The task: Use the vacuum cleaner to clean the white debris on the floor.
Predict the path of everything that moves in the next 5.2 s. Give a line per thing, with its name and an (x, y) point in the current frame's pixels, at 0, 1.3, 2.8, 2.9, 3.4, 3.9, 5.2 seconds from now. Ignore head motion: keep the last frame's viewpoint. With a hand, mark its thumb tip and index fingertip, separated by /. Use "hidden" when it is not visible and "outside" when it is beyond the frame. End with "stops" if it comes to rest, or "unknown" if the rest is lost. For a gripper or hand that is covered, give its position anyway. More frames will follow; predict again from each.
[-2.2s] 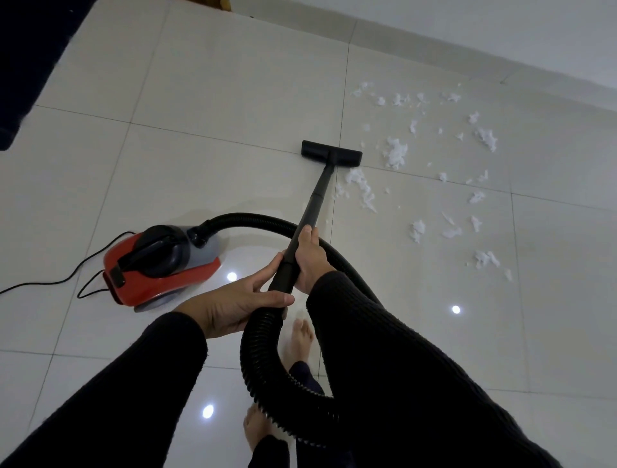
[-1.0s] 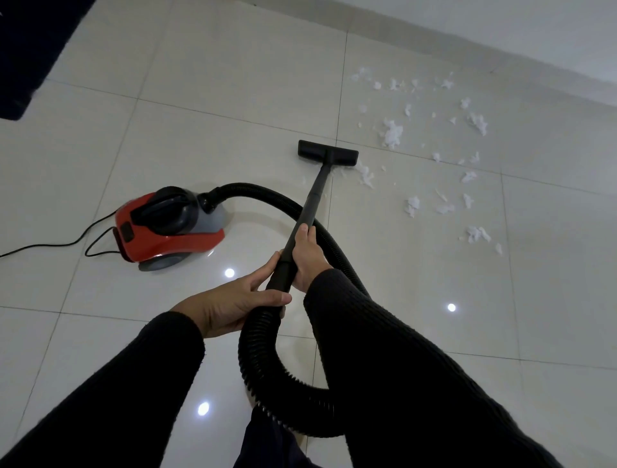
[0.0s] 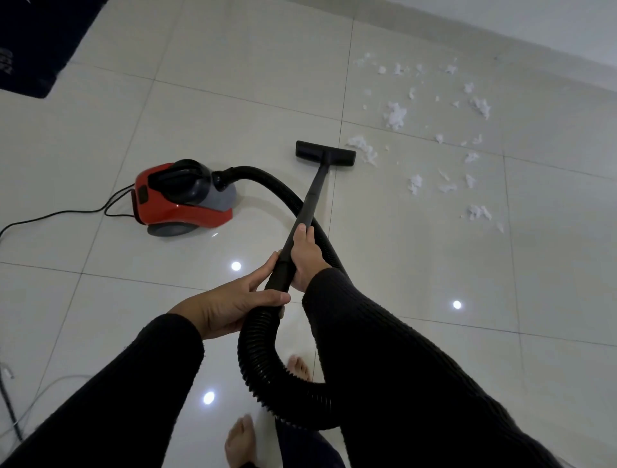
black vacuum wand with floor nozzle and hose: (306, 216) (346, 231) (383, 98) (386, 90) (394, 66) (394, 47) outside
red and grey vacuum canister: (183, 197) (182, 202) (186, 197) (158, 234) stops
left hand: (292, 297)/(285, 250) (337, 294)/(326, 260) (393, 111)/(369, 114) (398, 100)/(371, 107) (407, 92)/(382, 86) (405, 71)/(384, 65) outside
right hand: (300, 225)/(308, 225) (337, 238)/(329, 241) (372, 113)/(371, 120) (374, 105)/(373, 112) (380, 84)/(380, 90) (381, 64)/(382, 72) outside/(395, 2)

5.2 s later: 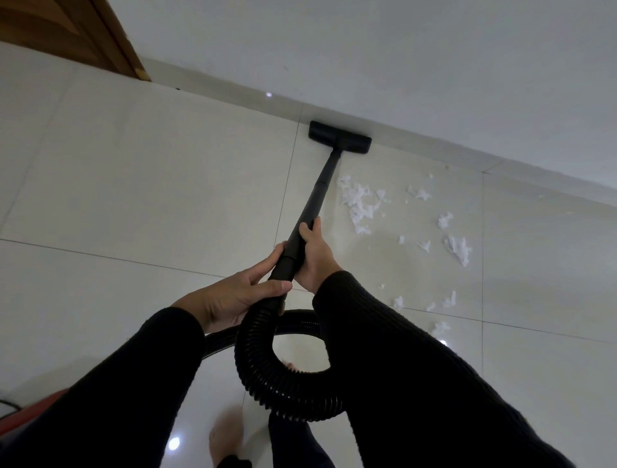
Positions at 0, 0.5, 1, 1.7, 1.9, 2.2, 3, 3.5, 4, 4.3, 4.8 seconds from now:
black vacuum wand with floor nozzle and hose: (310, 212) (330, 218) (338, 247) (330, 304) (333, 318) (343, 337) (350, 393) (332, 438) outside outside outside
left hand: (293, 286)/(290, 241) (315, 300)/(309, 251) (316, 349)/(313, 290) (306, 423)/(301, 349) (322, 455)/(307, 362) outside/(316, 384) outside/(321, 449) outside outside outside outside
right hand: (297, 226)/(305, 216) (308, 236)/(323, 223) (310, 265)/(328, 247) (303, 314)/(324, 294) (306, 328)/(323, 305) (314, 346)/(331, 320) (320, 396)/(339, 363) (303, 433)/(324, 396) outside/(310, 449) outside outside

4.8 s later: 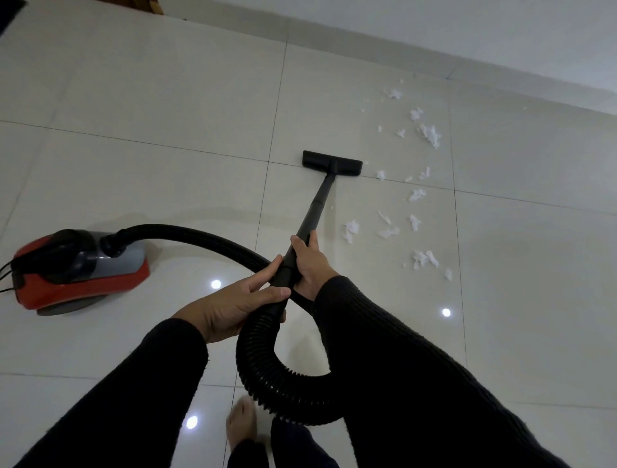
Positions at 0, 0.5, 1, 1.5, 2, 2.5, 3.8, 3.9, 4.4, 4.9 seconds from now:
black vacuum wand with floor nozzle and hose: (309, 224) (300, 269) (285, 318) (275, 358) (270, 418) outside (369, 314) (370, 304) (394, 247) (404, 199)
left hand: (292, 291)/(286, 254) (270, 361)/(272, 304) (243, 425)/(252, 356) outside/(239, 401) outside outside (361, 399)/(341, 347) (360, 385)/(344, 338) (398, 311)/(371, 279) (419, 251)/(385, 227)
right hand: (290, 238)/(309, 229) (280, 282)/(301, 267) (263, 324)/(291, 308) (254, 361)/(282, 338) (248, 416)/(273, 386) (287, 455)/(308, 426) (349, 323)/(361, 312) (352, 314)/(363, 303) (375, 259)/(381, 253) (387, 210)/(391, 208)

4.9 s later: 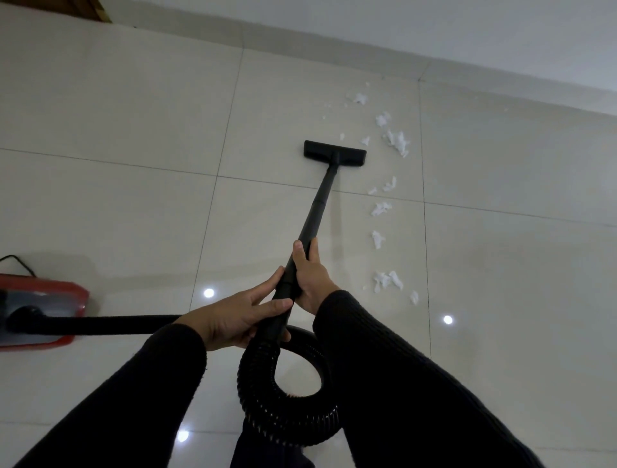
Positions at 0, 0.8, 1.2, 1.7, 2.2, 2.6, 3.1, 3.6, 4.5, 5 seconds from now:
black vacuum wand with floor nozzle and hose: (309, 230) (298, 142) (309, 105) (322, 64) (342, 52) (357, 53) (372, 71) (372, 97) (366, 133) (363, 151)
left hand: (299, 304)/(285, 264) (283, 183)/(276, 173) (291, 140)/(285, 133) (310, 89)/(301, 91) (333, 73)/(321, 78) (350, 73)/(337, 78) (363, 92)/(349, 96) (359, 122)/(349, 121) (343, 166)/(337, 157) (342, 184)/(335, 174)
right hand: (293, 242)/(310, 236) (284, 157)/(301, 159) (293, 121)/(310, 126) (308, 80)/(323, 88) (328, 69)/(341, 78) (343, 68)/(355, 78) (355, 85)/(368, 96) (354, 111)/(368, 121) (347, 144)/(363, 152) (345, 160)/(361, 168)

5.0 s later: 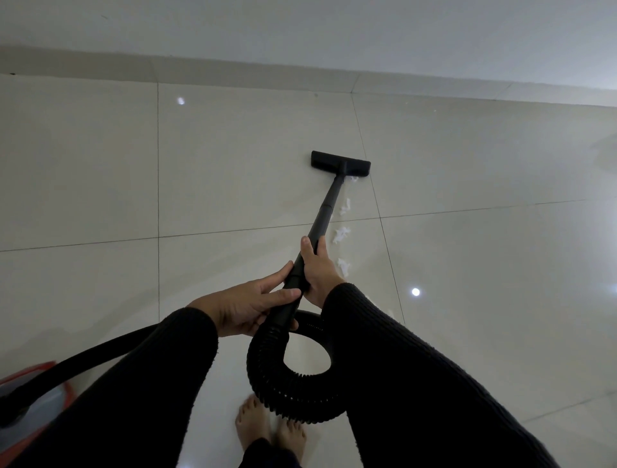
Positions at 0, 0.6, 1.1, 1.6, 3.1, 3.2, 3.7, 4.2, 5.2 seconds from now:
black vacuum wand with floor nozzle and hose: (318, 229) (322, 255) (314, 296) (301, 349) outside outside outside outside outside
left hand: (305, 293)/(294, 260) (308, 331)/(297, 288) (297, 390)/(286, 333) (266, 463)/(266, 388) outside outside outside outside outside
right hand: (301, 238)/(318, 234) (303, 262)/(321, 256) (296, 304)/(315, 293) (280, 351)/(305, 337) outside outside outside outside outside

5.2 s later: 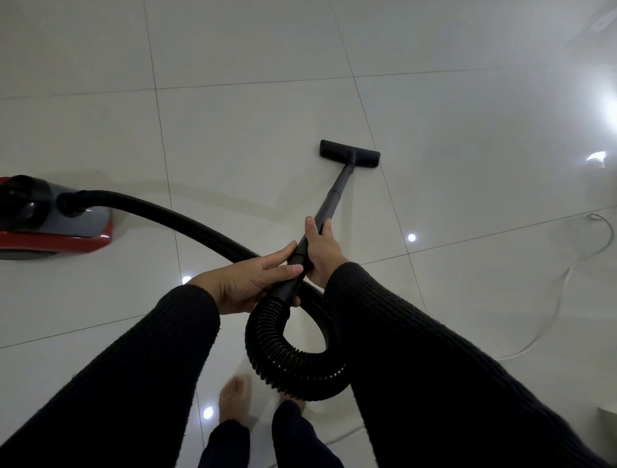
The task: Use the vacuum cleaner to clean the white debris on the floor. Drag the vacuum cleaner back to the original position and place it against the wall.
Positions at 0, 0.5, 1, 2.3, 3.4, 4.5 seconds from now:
black vacuum wand with floor nozzle and hose: (324, 213) (245, 237) (17, 207) outside outside outside
left hand: (305, 271)/(298, 242) (201, 297)/(213, 260) outside/(19, 241) outside unknown
right hand: (305, 219)/(324, 219) (220, 232)/(257, 227) outside/(71, 149) outside unknown

